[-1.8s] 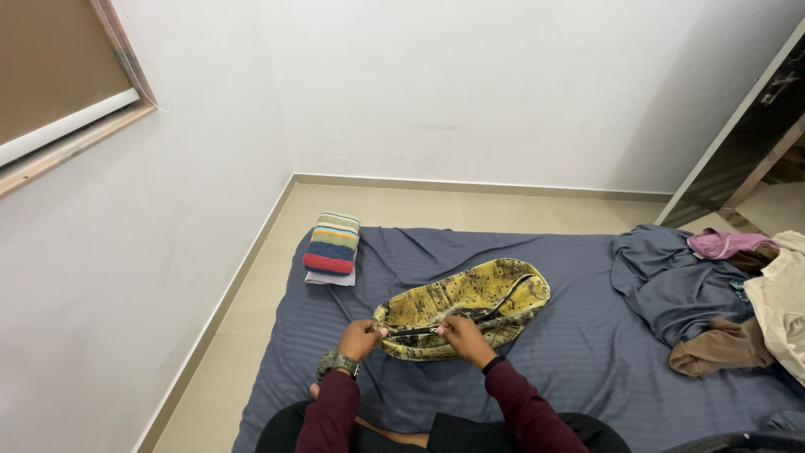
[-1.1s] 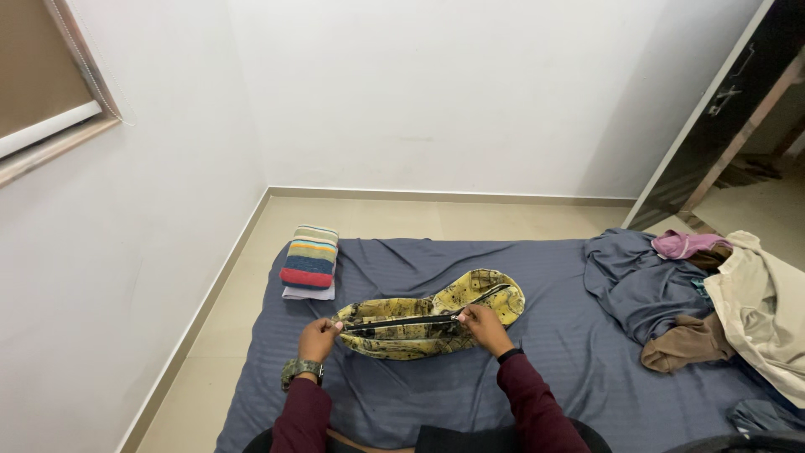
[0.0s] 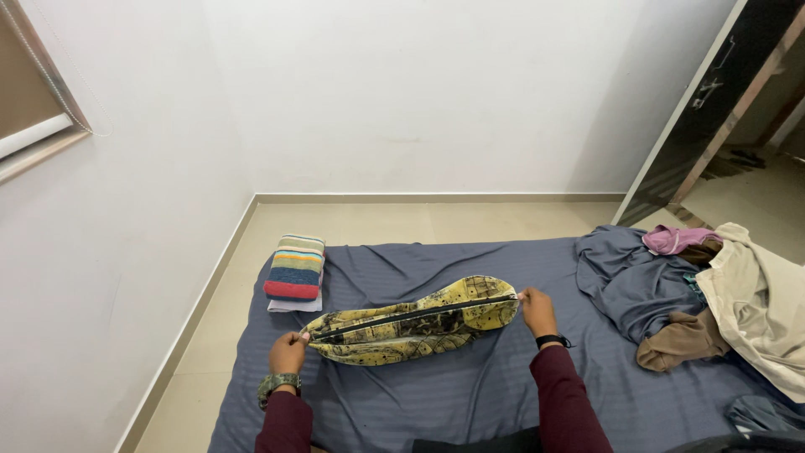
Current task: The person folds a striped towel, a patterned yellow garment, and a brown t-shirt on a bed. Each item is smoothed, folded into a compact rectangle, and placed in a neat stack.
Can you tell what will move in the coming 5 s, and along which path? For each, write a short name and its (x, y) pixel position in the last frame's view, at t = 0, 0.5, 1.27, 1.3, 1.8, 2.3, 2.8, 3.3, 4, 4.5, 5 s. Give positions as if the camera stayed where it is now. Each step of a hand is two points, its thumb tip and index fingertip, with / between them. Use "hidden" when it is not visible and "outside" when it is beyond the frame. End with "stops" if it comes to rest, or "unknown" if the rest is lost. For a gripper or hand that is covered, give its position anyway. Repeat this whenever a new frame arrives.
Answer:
yellow and black patterned zippered cloth: (415, 323) (421, 327) (423, 352) (422, 356) (412, 361) (413, 360) (412, 357) (414, 353) (413, 356) (415, 351) (419, 324)
left hand: (308, 331)/(304, 342) (347, 339)/(334, 316) (321, 309)/(309, 319) (321, 313)/(309, 324) (358, 322)/(344, 303) (373, 358)/(356, 336) (364, 354)/(345, 333) (412, 367)/(406, 339) (376, 346)/(361, 327) (323, 341)/(304, 339) (355, 249)/(346, 251)
right hand: (518, 288)/(522, 290) (502, 305)/(502, 285) (523, 283)/(523, 280) (522, 286)/(522, 285) (466, 304)/(472, 288) (453, 340)/(460, 311) (453, 339)/(459, 313) (399, 365)/(397, 341) (453, 330)/(459, 308) (497, 316)/(508, 307) (510, 338)/(505, 336)

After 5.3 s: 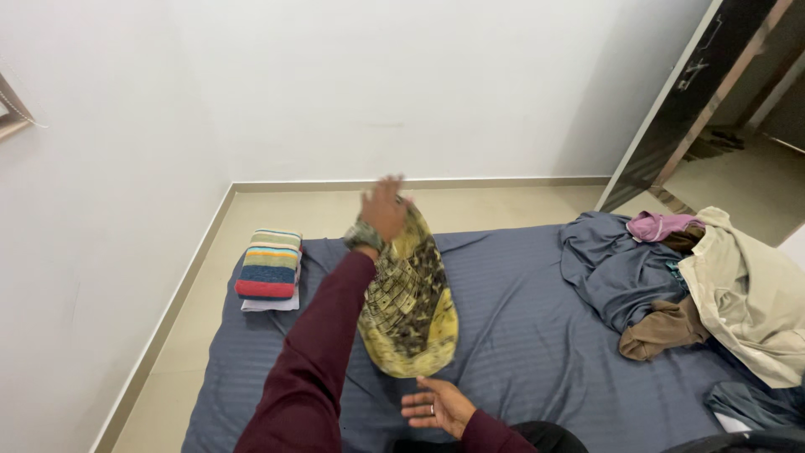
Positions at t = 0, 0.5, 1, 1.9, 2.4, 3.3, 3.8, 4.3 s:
yellow and black patterned zippered cloth: (409, 292) (389, 303) (390, 308) stops
left hand: (412, 196)/(402, 172) (363, 381)/(366, 344) (358, 356)/(353, 359) (385, 384)/(392, 354) (361, 372)/(375, 356) (357, 346)/(371, 328) (397, 383)/(400, 351) (356, 383)/(362, 350)
right hand: (425, 374)/(419, 385) (410, 396)/(402, 357) (434, 357)/(432, 353) (412, 387)/(407, 351) (422, 373)/(413, 350) (431, 349)/(420, 336) (400, 381)/(399, 345) (428, 374)/(426, 340)

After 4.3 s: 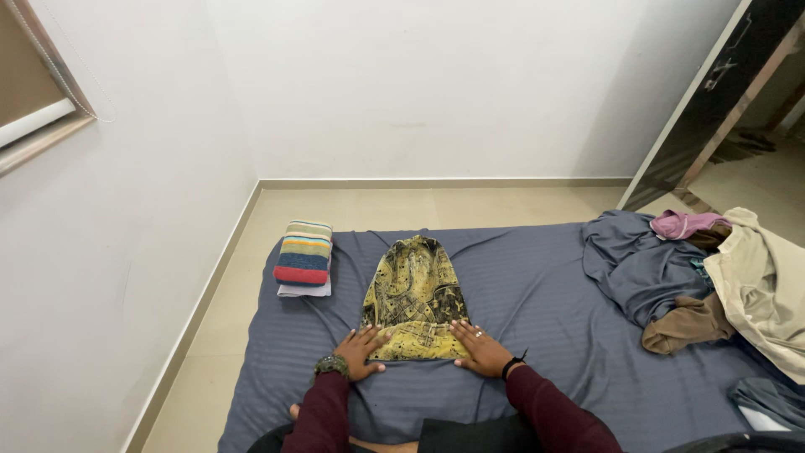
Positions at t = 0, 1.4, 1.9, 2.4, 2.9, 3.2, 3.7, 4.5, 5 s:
left hand: (385, 366)/(389, 336) (344, 299)/(345, 301) (362, 318)/(352, 331) (360, 326)/(353, 330) (383, 320)/(381, 308) (382, 322)/(373, 329) (403, 328)/(395, 310) (399, 305)/(396, 286) (377, 278)/(384, 274)
right hand: (454, 359)/(451, 327) (468, 300)/(465, 294) (463, 312)/(470, 307) (469, 311)/(473, 314) (463, 306)/(464, 299) (466, 302)/(461, 301) (450, 320)/(462, 291) (437, 296)/(440, 278) (438, 270)/(426, 256)

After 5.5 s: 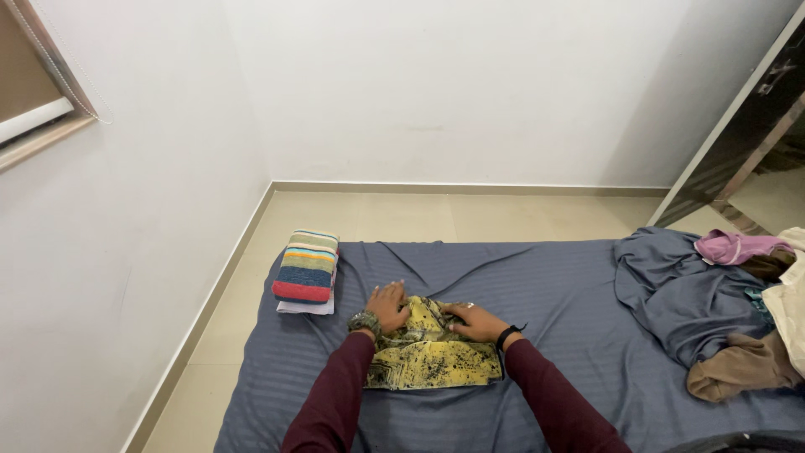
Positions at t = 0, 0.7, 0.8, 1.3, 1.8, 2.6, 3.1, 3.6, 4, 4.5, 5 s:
left hand: (408, 306)/(402, 278) (409, 318)/(398, 297) (405, 321)/(400, 313) (398, 340)/(409, 332) (419, 381)/(404, 349) (410, 360)/(404, 349) (403, 376)/(398, 348) (435, 365)/(424, 337) (436, 360)/(440, 341) (423, 359)/(414, 348) (412, 341)/(402, 342)
right hand: (450, 327)/(441, 314) (448, 320)/(452, 291) (448, 321)/(451, 292) (464, 338)/(439, 326) (453, 376)/(444, 346) (453, 362)/(451, 357) (443, 366)/(447, 351) (440, 358)/(451, 330) (447, 341)/(449, 332) (448, 371)/(446, 348) (451, 352)/(455, 334)

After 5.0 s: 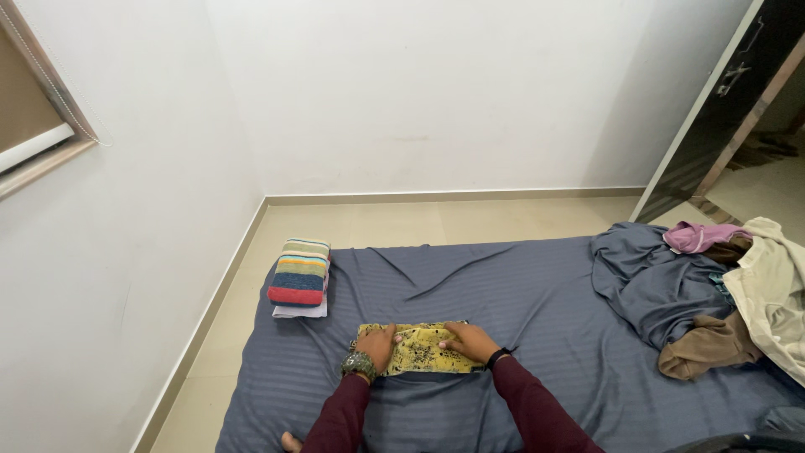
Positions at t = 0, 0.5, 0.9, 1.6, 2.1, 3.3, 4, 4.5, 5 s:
yellow and black patterned zippered cloth: (421, 349) (421, 342) (418, 345) (416, 344) (416, 341) (421, 360) (416, 371) (390, 370) (392, 374)
left hand: (401, 335)/(392, 337) (386, 336)/(376, 325) (365, 351)/(362, 342) (383, 336)/(378, 306) (415, 339)/(400, 318) (400, 379)/(389, 353) (439, 408)/(433, 368) (403, 363)/(410, 363) (379, 350)/(376, 356)
right hand: (438, 344)/(442, 328) (447, 329)/(457, 310) (460, 340)/(471, 325) (435, 333)/(441, 304) (430, 329)/(432, 310) (449, 362)/(454, 337) (458, 360)/(463, 367) (402, 371)/(409, 343) (371, 403)/(380, 360)

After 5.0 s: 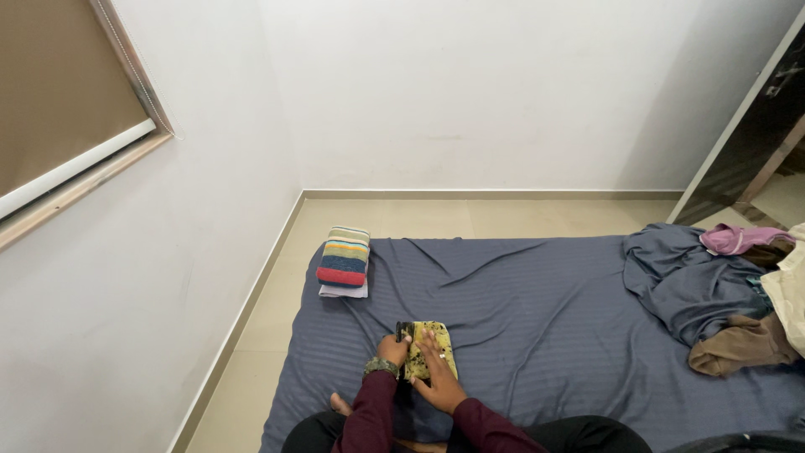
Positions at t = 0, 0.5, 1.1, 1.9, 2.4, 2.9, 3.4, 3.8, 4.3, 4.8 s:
yellow and black patterned zippered cloth: (425, 352) (417, 355) (418, 354) (456, 334) (456, 337) (498, 327) (499, 324) (485, 317) (440, 329) (373, 273)
left hand: (413, 331)/(409, 337) (429, 344)/(427, 322) (410, 350)/(402, 328) (438, 327)/(440, 321) (444, 329)/(442, 320) (500, 310)/(499, 306) (520, 314)/(500, 294) (459, 308)/(451, 305) (414, 305)/(411, 300) (315, 293)/(320, 299)
right hand: (407, 376)/(415, 338) (414, 384)/(422, 348) (424, 357)/(432, 331) (453, 316)/(460, 297) (443, 325)/(454, 303) (538, 312)/(501, 298) (532, 317)/(497, 302) (516, 302)/(496, 293) (448, 326)/(446, 315) (379, 296)/(360, 274)

